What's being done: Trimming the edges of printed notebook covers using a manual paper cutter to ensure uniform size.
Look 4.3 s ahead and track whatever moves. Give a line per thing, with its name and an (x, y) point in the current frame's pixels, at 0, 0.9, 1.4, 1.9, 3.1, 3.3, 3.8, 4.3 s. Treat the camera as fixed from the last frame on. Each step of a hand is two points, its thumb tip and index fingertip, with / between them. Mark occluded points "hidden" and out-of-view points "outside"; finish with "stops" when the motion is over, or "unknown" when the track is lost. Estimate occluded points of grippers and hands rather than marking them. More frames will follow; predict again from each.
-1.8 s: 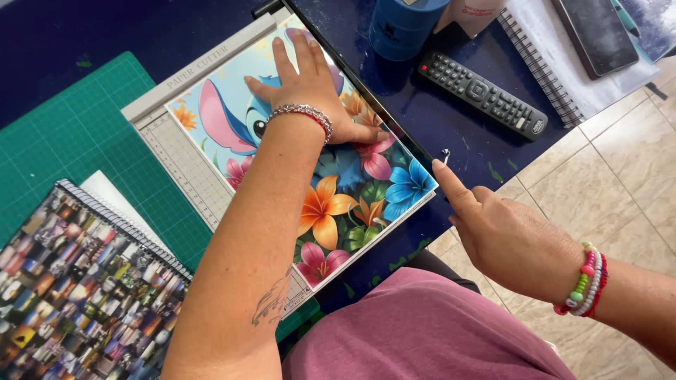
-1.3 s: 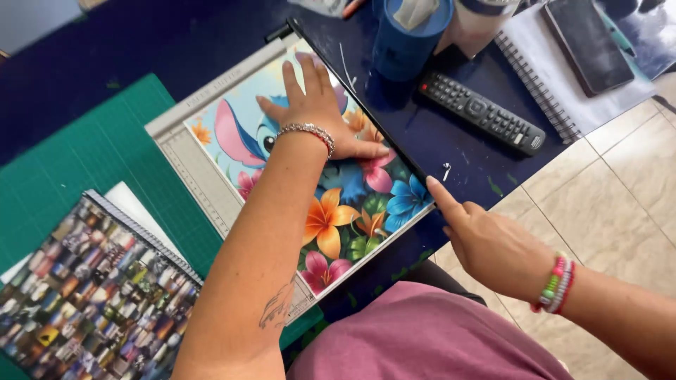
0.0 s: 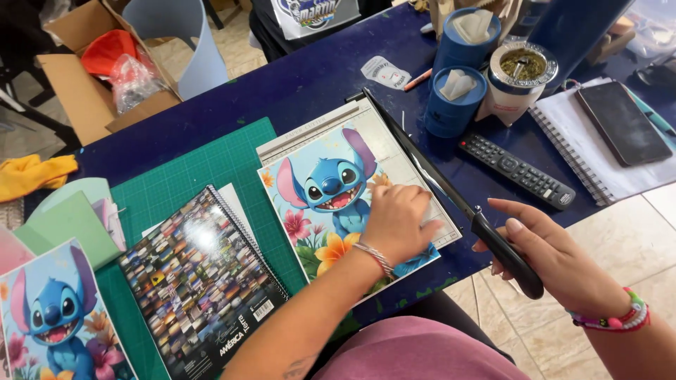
thin white paper strip: hidden (528, 321) (461, 361) outside outside outside outside hidden
left hand: (444, 221)/(423, 207) (519, 329)/(528, 324) (464, 341)/(473, 310) (444, 357)/(456, 331) outside outside (170, 362)/(216, 374) (165, 176)/(162, 176)
right hand: (511, 223)/(487, 203) (540, 343)/(502, 295) outside/(465, 375) outside outside outside (358, 376)/(343, 369) (467, 254)/(461, 248)

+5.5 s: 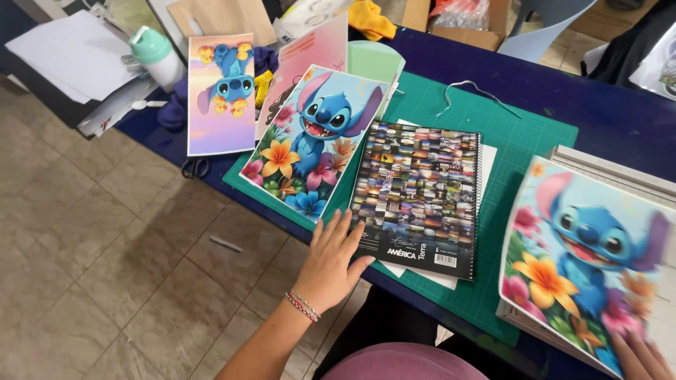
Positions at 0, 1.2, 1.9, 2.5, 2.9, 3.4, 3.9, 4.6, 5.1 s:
Stitch cover print with flowers: (586, 264) (404, 193) (409, 192) (467, 213) stops
Stitch cover print with flowers: (314, 140) (314, 140) (321, 139) (363, 157) (534, 273) (589, 301) stops
left hand: (372, 257)/(365, 226) (340, 222)/(340, 196) (298, 137)/(279, 115) (307, 180)/(301, 157) (481, 274)/(469, 231) (463, 313)/(471, 291) (479, 351)/(483, 337) (476, 348)/(476, 335) (476, 347)/(472, 333)
right hand: (611, 372)/(600, 319) (434, 277)/(443, 236) (457, 276)/(461, 254) (479, 322)/(484, 263) outside/(613, 363) outside outside outside outside

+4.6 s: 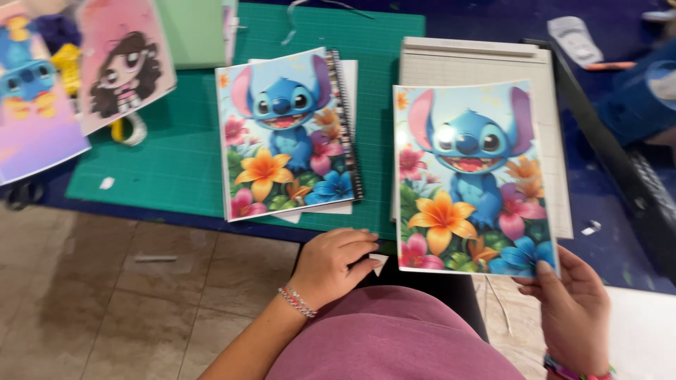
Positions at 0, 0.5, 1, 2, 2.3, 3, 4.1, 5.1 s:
left hand: (380, 260)/(378, 248) (380, 259)/(376, 248) (380, 258)/(376, 248) (379, 256)/(375, 247) (378, 255)/(375, 247) (377, 252)/(375, 247) (373, 249)/(375, 246) (373, 247)/(375, 245)
right hand: (543, 262)/(543, 246) (544, 260)/(552, 244) (544, 261)/(552, 246) (547, 261)/(554, 246) (546, 261)/(551, 244) (547, 261)/(553, 246) stops

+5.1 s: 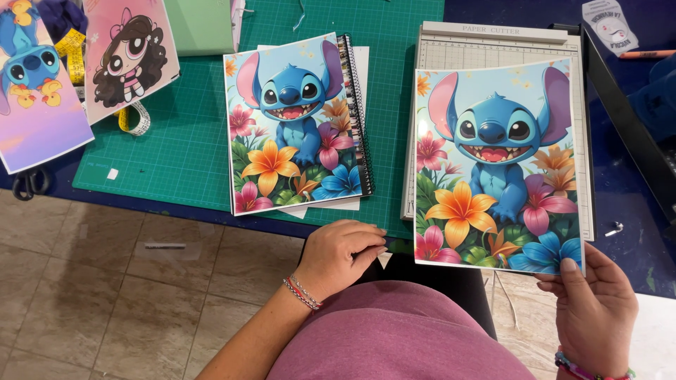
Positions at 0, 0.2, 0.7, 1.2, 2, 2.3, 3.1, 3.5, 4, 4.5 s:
paper cutter blade arm with black handle: (637, 135) (637, 135) (637, 135) (637, 135) (637, 135) (637, 135) (637, 135) (637, 135) (637, 135) outside
left hand: (382, 245)/(384, 243) (382, 245)/(384, 243) (381, 244)/(384, 243) (381, 244)/(384, 243) (381, 244)/(384, 243) (381, 244)/(384, 243) (382, 244)/(385, 243) (383, 243)/(384, 243) (426, 269)/(409, 216) (449, 280)/(464, 212)
right hand: (569, 261)/(577, 245) (569, 261)/(577, 245) (567, 261)/(575, 245) (567, 261)/(575, 245) (566, 261)/(576, 245) (566, 261)/(575, 245) (567, 260)/(575, 246) (566, 261)/(575, 245) (580, 260)/(592, 251) outside

